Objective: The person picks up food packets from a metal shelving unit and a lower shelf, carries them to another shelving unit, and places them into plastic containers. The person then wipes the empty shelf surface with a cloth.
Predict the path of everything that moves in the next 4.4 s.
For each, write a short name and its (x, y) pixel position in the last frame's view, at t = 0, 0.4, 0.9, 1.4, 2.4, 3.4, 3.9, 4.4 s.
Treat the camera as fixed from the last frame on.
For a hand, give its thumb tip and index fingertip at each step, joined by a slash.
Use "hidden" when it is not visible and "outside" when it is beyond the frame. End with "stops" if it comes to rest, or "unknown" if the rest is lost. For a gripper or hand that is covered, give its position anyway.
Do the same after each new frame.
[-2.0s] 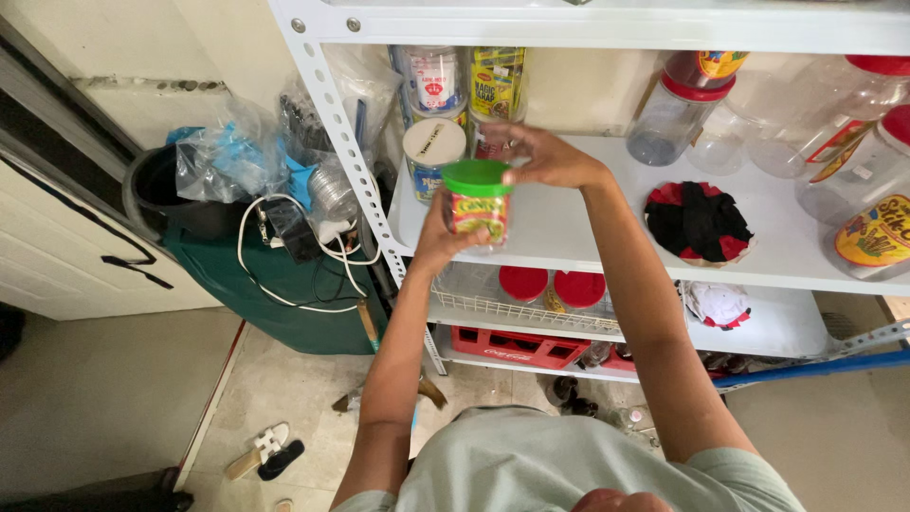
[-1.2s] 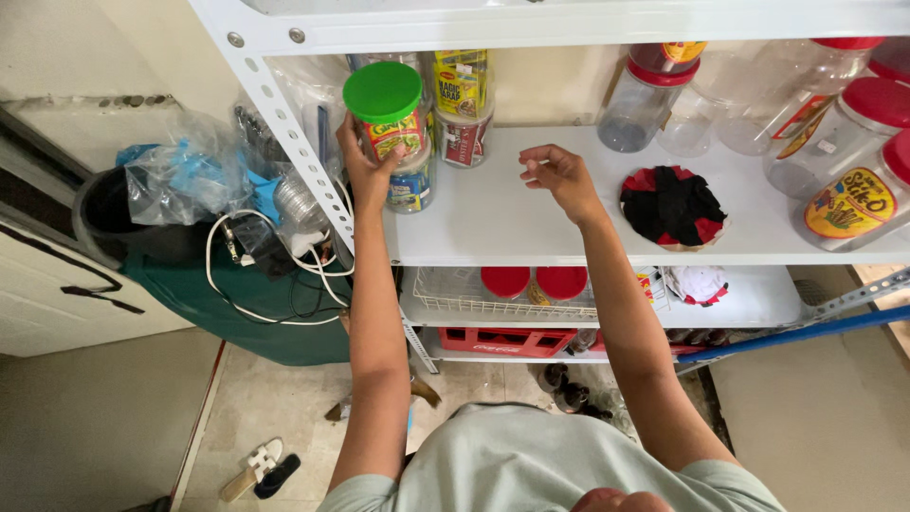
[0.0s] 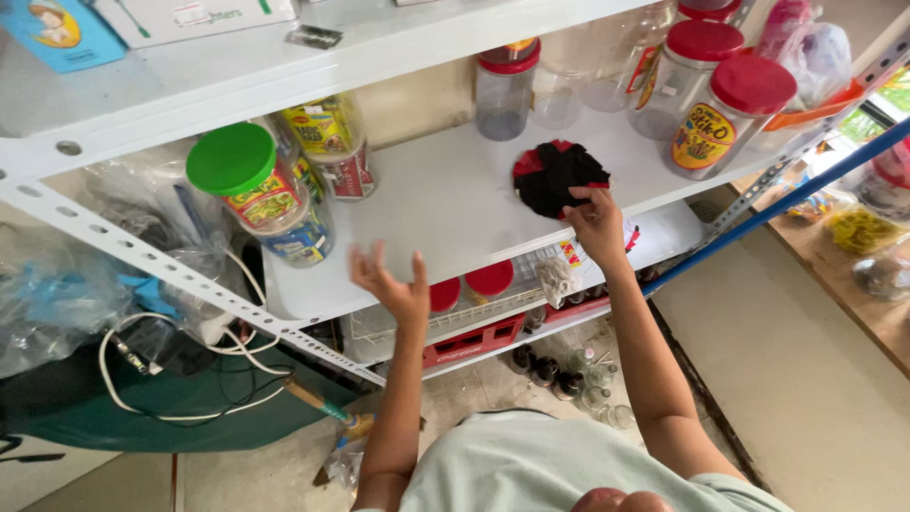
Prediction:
clear lidless jar with orange label: (559, 91) (559, 91) (545, 82) (550, 120) (655, 232) (723, 278) (640, 265) (549, 266)
left hand: (421, 255)/(380, 246) (491, 266)/(491, 260) (479, 275)/(466, 242) (519, 230)/(458, 186) (617, 260)/(595, 175) (640, 311)/(650, 213) (565, 247)/(586, 233) (472, 255)/(502, 249)
right hand: (566, 210)/(572, 195) (568, 132)/(585, 102) (523, 82)/(565, 60) (599, 132)/(607, 105) (701, 273)/(690, 192) (761, 320)/(770, 243) (691, 316)/(686, 218) (605, 290)/(571, 202)

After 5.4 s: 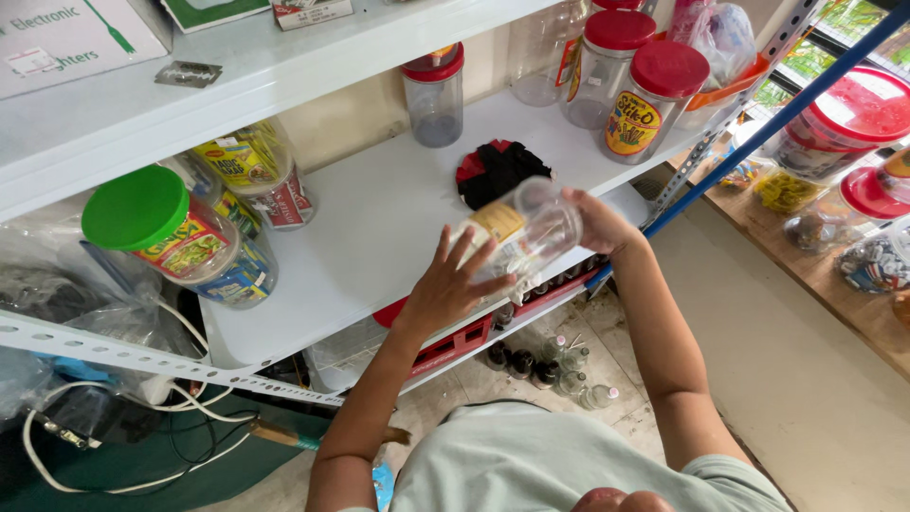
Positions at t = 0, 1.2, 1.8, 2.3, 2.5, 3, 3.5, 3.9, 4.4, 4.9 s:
clear lidless jar with orange label: (520, 235) (510, 89) (452, 101) stops
round red and black rag: (500, 174) (500, 174) (491, 195) (468, 211) (418, 244) (371, 220) stops
red-lidded Stik-O jar: (431, 58) (431, 58) (431, 58) (431, 58) (431, 58) (434, 66) (437, 74) (457, 57) (497, 74) (387, 290)
clear jar with red lid: (434, 102) (434, 102) (434, 102) (434, 102) (434, 102) (422, 99) (435, 115) (453, 144) (516, 197) (511, 241)
left hand: (488, 286)/(511, 276) (426, 308)/(410, 268) (427, 338)/(406, 299) (432, 360)/(419, 323) (427, 358)/(410, 322) (390, 318)/(375, 280) (385, 279)/(356, 241) (432, 102)/(364, 42) (505, 116)/(469, 52) (418, 329)/(388, 271)
right hand: (565, 188)/(539, 197) (500, 73)/(532, 46) (472, 188)/(489, 158) (461, 240)/(463, 213) (418, 273)/(408, 249) (386, 100)/(459, 66) (409, 93)/(471, 56) (432, 121)/(499, 71) (503, 202)/(562, 135) (509, 248)/(560, 234)

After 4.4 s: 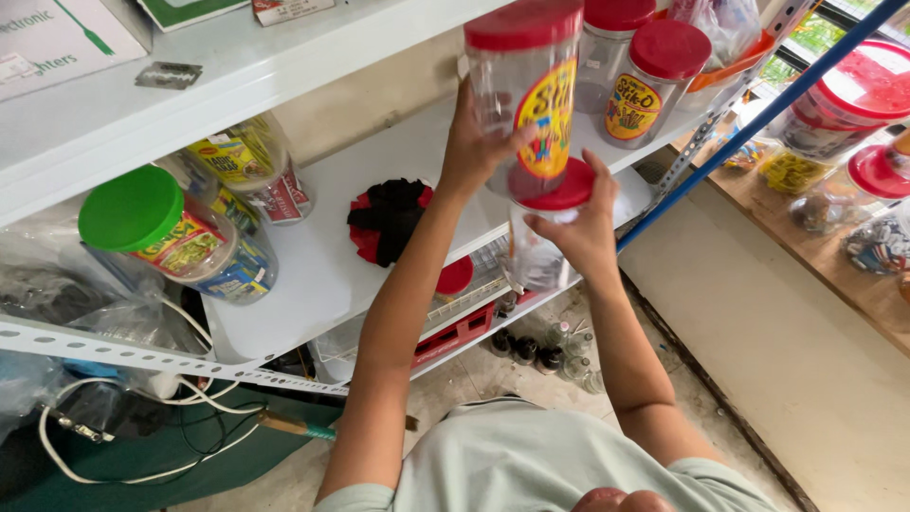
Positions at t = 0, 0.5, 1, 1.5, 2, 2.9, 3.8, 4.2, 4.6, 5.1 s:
round red and black rag: (392, 220) (392, 220) (392, 220) (392, 220) (387, 258) (351, 215) (356, 219) (383, 181) (428, 209) (448, 229)
red-lidded Stik-O jar: (525, 92) (409, 314) (346, 384) (339, 363) (348, 355) (340, 348) stops
clear jar with red lid: (549, 220) (533, 256) (486, 277) (477, 291) (477, 291) (477, 291) (477, 291) (477, 291) hidden hidden
white wiping cloth: (506, 282) (506, 282) (506, 282) (506, 282) (506, 282) (506, 282) (506, 282) (506, 282) (533, 273) (569, 258)
left hand: (533, 134)/(491, 67) (443, 350)/(411, 292) (367, 380)/(317, 367) (361, 355)/(309, 343) (370, 349)/(319, 338) (389, 359)/(335, 355) (411, 226)/(375, 195) (428, 184)/(405, 155) (466, 221)/(461, 189) (495, 164)/(451, 119)
right hand: (528, 219)/(590, 151) (527, 259)/(578, 243) (472, 273)/(514, 242) (499, 286)/(500, 258) (398, 270)/(388, 225) (398, 200)/(384, 189) (535, 257)/(530, 251) (525, 267)/(518, 256) (554, 273)/(550, 266) (606, 258)/(594, 255)

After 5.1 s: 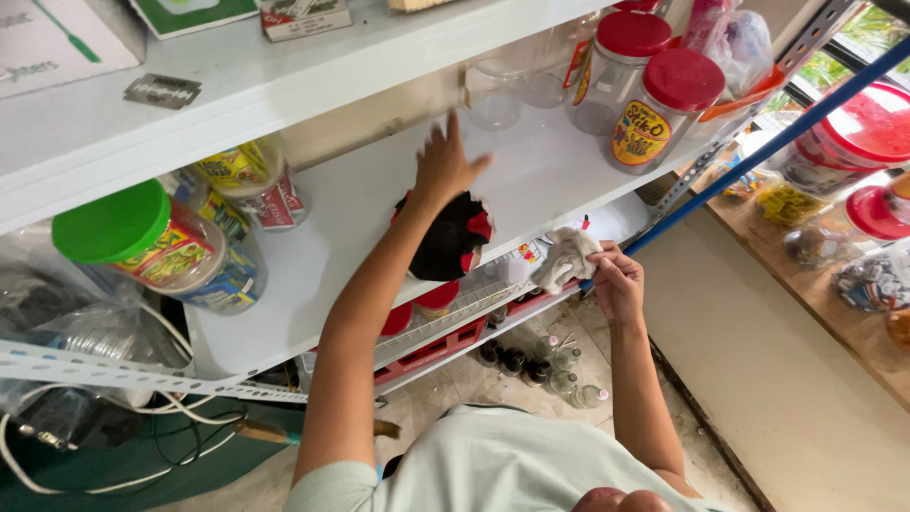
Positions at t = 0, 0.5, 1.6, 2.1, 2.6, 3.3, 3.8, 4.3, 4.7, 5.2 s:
clear lidless jar with orange label: (493, 94) (488, 77) (509, 242) (507, 254) hidden hidden (433, 282) stops
round red and black rag: (445, 235) (445, 235) (445, 235) (445, 235) (404, 256) (211, 407) (274, 372) (309, 341) (356, 333) (370, 344)
white wiping cloth: (567, 259) (628, 259) (654, 281) (630, 253) (498, 237) (344, 275) (427, 159) (484, 145) (528, 190) (543, 198)
left hand: (493, 158)/(449, 108) (500, 91)/(467, 52) (498, 270)/(494, 244) (515, 275)/(516, 259) (440, 265)/(434, 236) (277, 388)/(253, 373) (339, 369)/(310, 341) (359, 361)/(335, 328) (399, 352)/(382, 314) (409, 354)/(395, 318)
right hand: (605, 261)/(593, 257) (650, 277)/(635, 271) (693, 300)/(674, 290) (677, 262)/(653, 248) (543, 217)/(530, 196) (356, 298)/(326, 280) (419, 146)/(417, 118) (488, 124)/(496, 99) (547, 169)/(556, 143) (550, 185)/(547, 172)

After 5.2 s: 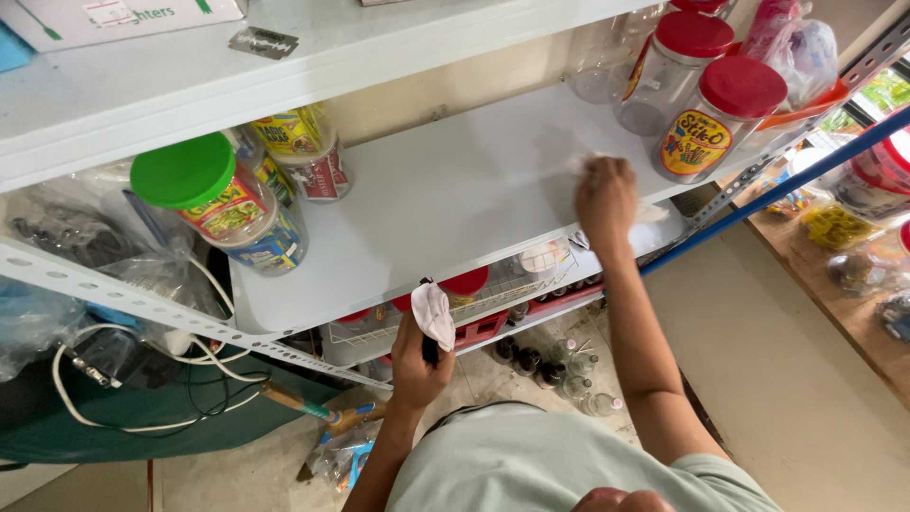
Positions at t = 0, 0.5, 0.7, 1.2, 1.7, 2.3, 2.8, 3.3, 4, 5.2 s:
round red and black rag: (432, 320) (404, 328) (403, 327) (393, 337) (385, 348) (389, 343) (430, 330) (445, 329) (431, 334) (435, 343)
white wiping cloth: (603, 188) (408, 239) (444, 232) (626, 185) (398, 257) (493, 144) (596, 166) (640, 255) (613, 222) (603, 250)
left hand: (446, 339)/(434, 302) (422, 345)/(402, 309) (420, 346)/(398, 308) (412, 351)/(391, 316) (404, 366)/(383, 328) (405, 359)/(383, 323) (441, 350)/(429, 315) (453, 349)/(441, 311) (440, 356)/(424, 321) (445, 364)/(432, 329)
right hand: (593, 180)/(591, 167) (385, 274)/(370, 241) (442, 251)/(424, 229) (632, 205)/(626, 189) (410, 290)/(403, 276) (488, 153)/(483, 134) (600, 194)/(595, 171) (646, 248)/(648, 230) (604, 227)/(610, 210) (608, 225)/(632, 221)

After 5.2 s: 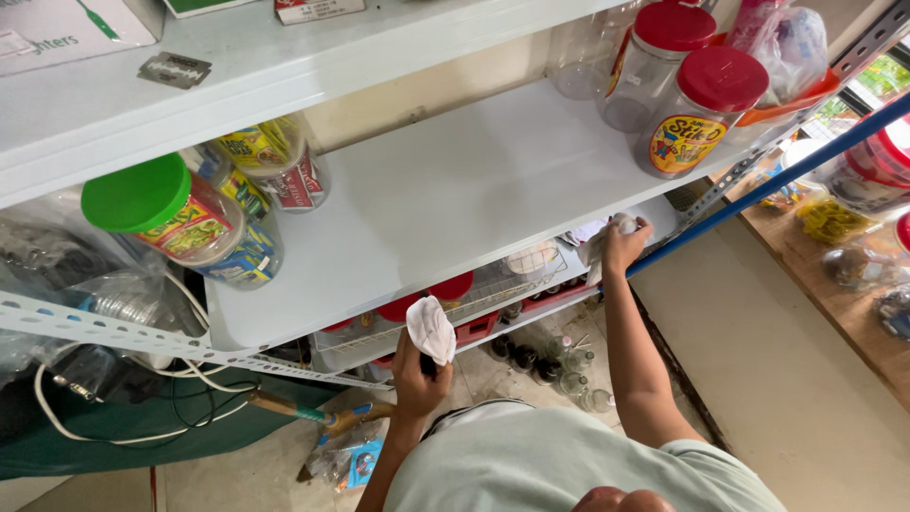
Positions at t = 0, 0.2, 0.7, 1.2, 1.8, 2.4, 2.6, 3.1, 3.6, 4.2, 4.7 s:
round red and black rag: (431, 333) (430, 331) (422, 326) (379, 264) (473, 226) (497, 209) (409, 238) (442, 143) (526, 117) (571, 163) (577, 220)
white wiping cloth: (609, 242) (579, 258) (493, 292) (470, 305) stops
left hand: (442, 353)/(429, 318) (442, 350)/(428, 315) (438, 348)/(424, 316) (386, 273)/(372, 244) (365, 335)/(351, 313) (367, 338)/(359, 318) (366, 341)/(357, 319) (355, 340)/(346, 319) (354, 342)/(347, 321) (399, 329)/(401, 311) (411, 329)/(416, 314)
right hand: (616, 216)/(641, 212) (586, 235)/(604, 232) (487, 288)/(489, 271) (465, 262)/(458, 250) (432, 248)/(435, 215) (458, 229)/(463, 193) (373, 271)/(366, 235) (403, 168)/(406, 133) (484, 122)/(502, 95) (528, 163)/(548, 136) (535, 225)/(552, 198)

